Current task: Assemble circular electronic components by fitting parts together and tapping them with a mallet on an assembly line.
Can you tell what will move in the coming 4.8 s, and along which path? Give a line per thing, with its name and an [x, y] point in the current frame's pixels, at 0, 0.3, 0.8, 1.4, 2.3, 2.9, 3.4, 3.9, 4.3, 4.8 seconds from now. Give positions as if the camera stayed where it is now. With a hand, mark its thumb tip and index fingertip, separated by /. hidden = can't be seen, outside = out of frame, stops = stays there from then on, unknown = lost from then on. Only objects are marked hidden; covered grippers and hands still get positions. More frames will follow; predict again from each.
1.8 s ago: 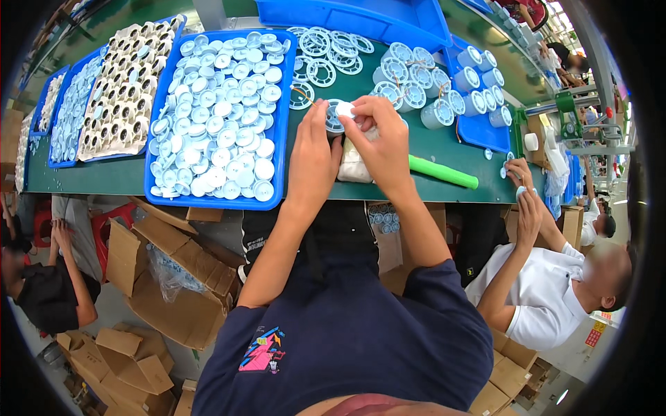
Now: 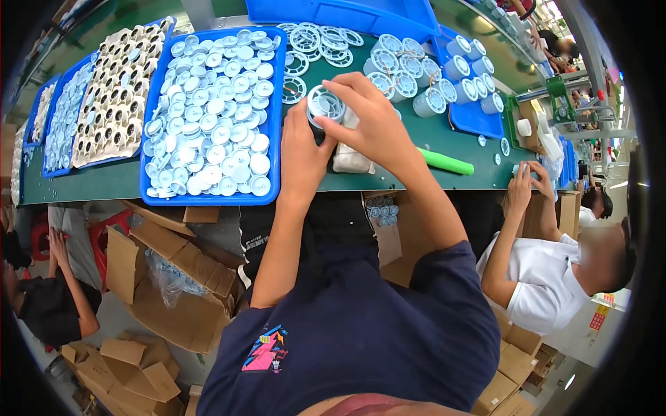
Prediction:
green-handled mallet with wrapped head: [377, 154] [377, 154] [377, 154] [377, 154] [394, 118] [372, 154] [372, 85] [383, 156] stops
light blue cylindrical housing: [325, 111] [324, 115] [324, 117] [323, 116] [327, 116] [331, 119] [334, 121] [321, 110] [366, 118] [478, 110]
small pale round cap: [325, 107] [322, 111] [323, 112] [322, 113] [326, 113] [330, 116] [334, 119] [320, 107] [372, 116] [484, 109]
light blue plastic ring: [326, 103] [322, 111] [323, 112] [322, 113] [326, 113] [330, 116] [334, 119] [320, 107] [372, 116] [484, 109]
left hand: [334, 134]/[308, 99] [333, 136]/[308, 99] [329, 134]/[309, 97] [335, 129]/[310, 98] [340, 129]/[314, 94] [332, 135]/[293, 91] [346, 139]/[300, 94] [337, 125]/[307, 99] [363, 138]/[353, 95] [343, 117]/[322, 94]
right hand: [325, 123]/[330, 87] [319, 130]/[321, 98] [318, 130]/[325, 98] [376, 137]/[378, 109] [385, 124]/[389, 124] [365, 167]/[368, 116] [364, 96]/[376, 83] [389, 167]/[381, 136] [345, 133]/[367, 82] [475, 105]/[492, 101]

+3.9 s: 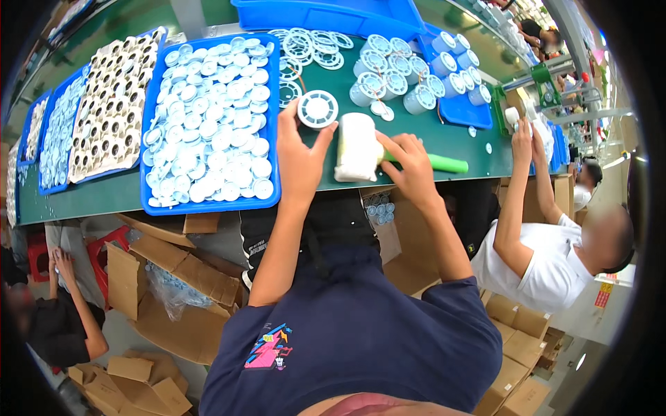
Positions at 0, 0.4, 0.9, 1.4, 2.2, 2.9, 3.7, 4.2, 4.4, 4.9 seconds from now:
light blue cylindrical housing: [317, 111] [365, 116] [469, 102] [459, 104] stops
small pale round cap: [317, 108] [366, 113] [473, 100] [465, 102] stops
light blue plastic ring: [317, 108] [366, 113] [473, 100] [465, 102] stops
light blue cylindrical housing: [366, 88] [366, 88] [366, 88] [362, 86] [331, 97] [318, 108] [314, 112] [321, 116] stops
light blue plastic ring: hidden hidden hidden hidden hidden [290, 64] hidden hidden hidden [349, 101]
small pale round cap: hidden hidden hidden hidden hidden hidden hidden [274, 73] [314, 94] [320, 107]
left hand: [334, 125]/[303, 101] [360, 136]/[348, 94] [339, 117]/[316, 96] [332, 118]/[317, 101] [341, 120]/[324, 105] [328, 124]/[312, 92] [333, 126]/[303, 94] stops
right hand: [386, 163]/[377, 133] [343, 131]/[361, 81] [464, 97]/[481, 93] [372, 101]/[361, 82] [330, 101]/[340, 79] [298, 80]/[293, 71] [295, 102]/[299, 83] [265, 79]/[268, 76] [313, 88]/[315, 91] [338, 107]/[340, 95]

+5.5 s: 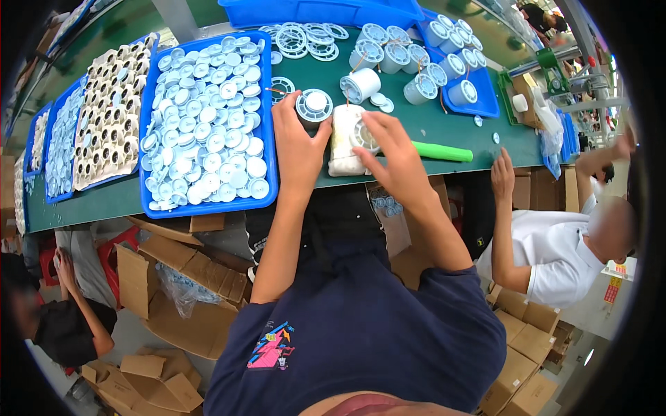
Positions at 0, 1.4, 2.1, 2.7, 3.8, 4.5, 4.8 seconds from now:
green-handled mallet with wrapped head: [373, 145] [373, 145] [396, 102] [381, 116] [373, 83] [403, 146] [403, 146]
light blue cylindrical housing: [313, 109] [313, 109] [316, 107] [318, 106] [318, 109] [321, 105] [484, 65]
light blue plastic ring: [365, 134] [313, 104] [316, 105] [318, 103] [319, 104] [321, 102] [487, 65]
small pale round cap: [314, 101] [313, 103] [316, 104] [318, 101] [319, 103] [321, 102] [487, 65]
right hand: [356, 149]/[363, 113] [327, 113]/[332, 85] [391, 126]/[394, 111] [385, 131]/[389, 124] [373, 99]/[378, 83] [310, 120]/[311, 79] [478, 64]/[496, 53]

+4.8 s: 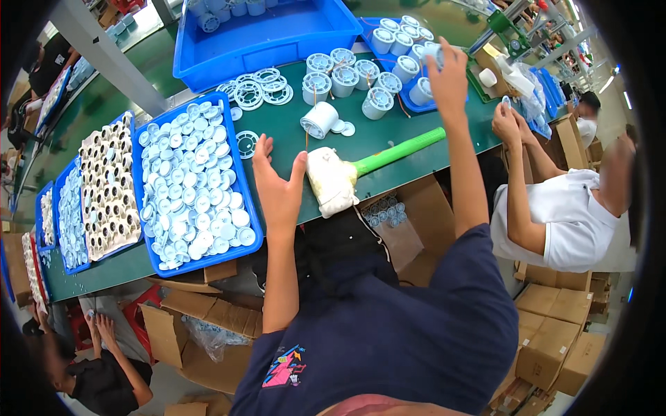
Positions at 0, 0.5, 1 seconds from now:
light blue cylindrical housing: [319, 120] [306, 120] [305, 136]
left hand: [304, 154]/[261, 136] [316, 135]/[293, 115] [302, 156]/[303, 126]
right hand: [427, 56]/[441, 38] [369, 103]/[369, 97] [336, 139]/[335, 129]

